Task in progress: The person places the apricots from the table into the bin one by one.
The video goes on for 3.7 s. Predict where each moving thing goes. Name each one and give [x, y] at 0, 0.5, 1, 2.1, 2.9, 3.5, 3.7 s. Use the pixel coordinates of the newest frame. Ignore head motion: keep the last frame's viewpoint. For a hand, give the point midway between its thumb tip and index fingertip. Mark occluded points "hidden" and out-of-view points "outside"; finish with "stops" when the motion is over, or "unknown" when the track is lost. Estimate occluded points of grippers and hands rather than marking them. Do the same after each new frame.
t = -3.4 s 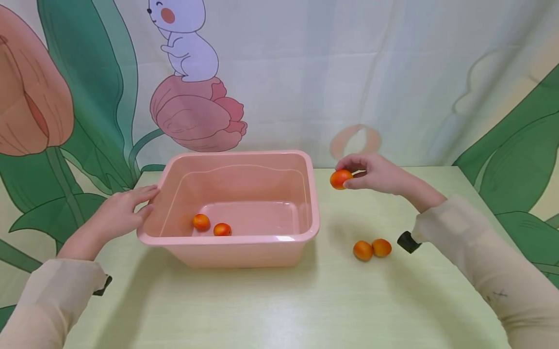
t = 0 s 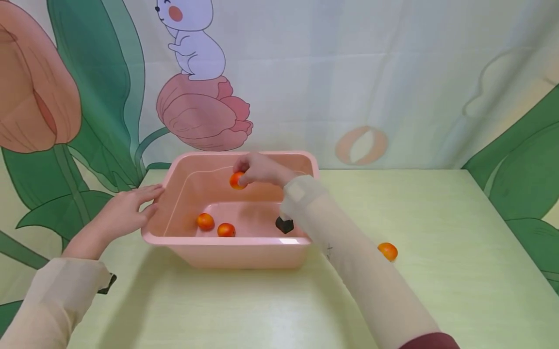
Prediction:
red-orange apricot: [238, 180] [237, 189] [235, 200] [242, 232] stops
right hand: [240, 179] [239, 188] [236, 199] [241, 210] [241, 191] [247, 177] [250, 174]

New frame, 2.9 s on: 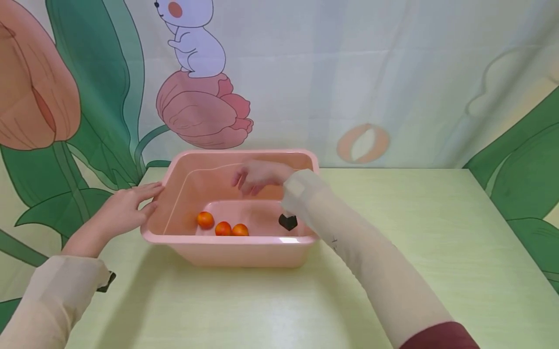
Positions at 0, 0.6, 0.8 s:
right hand: [241, 189] [247, 176] [250, 173]

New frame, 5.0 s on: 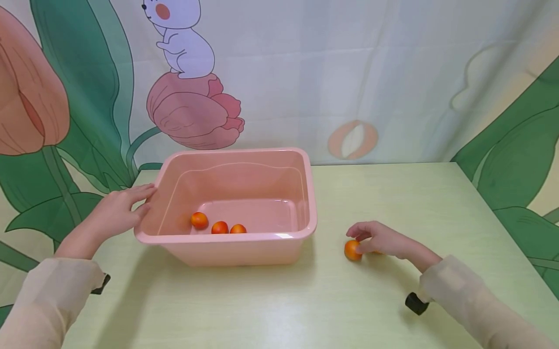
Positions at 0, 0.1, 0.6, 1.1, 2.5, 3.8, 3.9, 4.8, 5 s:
orange apricot: [353, 250] [351, 250] [350, 252] [349, 253] [353, 215] [329, 174] [325, 170] [287, 151] [280, 149]
right hand: [346, 237] [344, 238] [339, 244] [339, 244] [343, 209] [322, 172] [319, 169] [283, 151] [276, 149]

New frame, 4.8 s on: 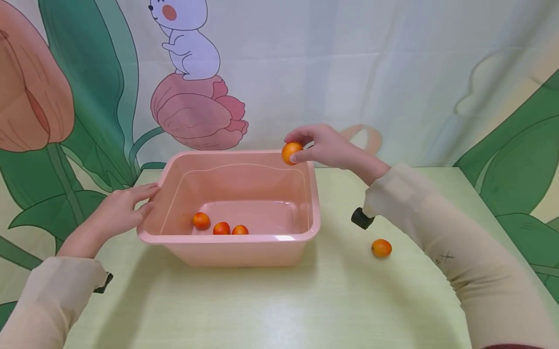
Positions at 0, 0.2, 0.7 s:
orange apricot: [293, 153] [285, 151] [265, 150]
right hand: [288, 154] [281, 151] [262, 150]

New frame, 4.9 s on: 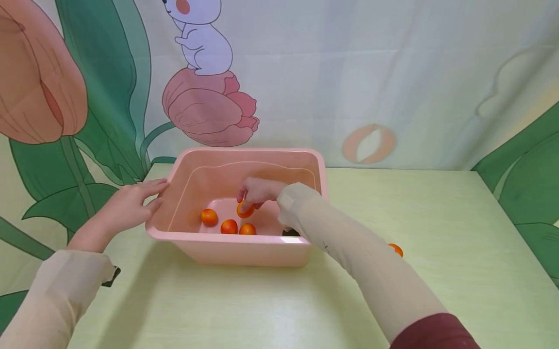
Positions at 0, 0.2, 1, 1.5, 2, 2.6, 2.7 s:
orange apricot: [245, 208] [246, 208] [230, 201] stops
right hand: [242, 205] [242, 206] [242, 204] [240, 197] [244, 184] [260, 169] [265, 168]

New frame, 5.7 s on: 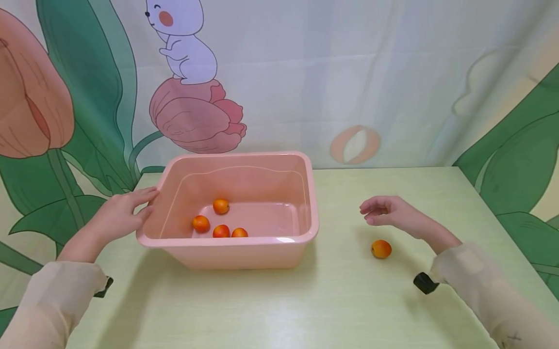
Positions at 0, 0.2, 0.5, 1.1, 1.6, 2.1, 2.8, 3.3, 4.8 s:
orange apricot: [382, 249] [382, 249] [382, 249] [382, 249] [380, 248] [380, 247] [379, 230] [375, 211] [334, 162]
right hand: [357, 212] [360, 216] [363, 220] [366, 230] [368, 237] [369, 237] [368, 222] [363, 205] [327, 162]

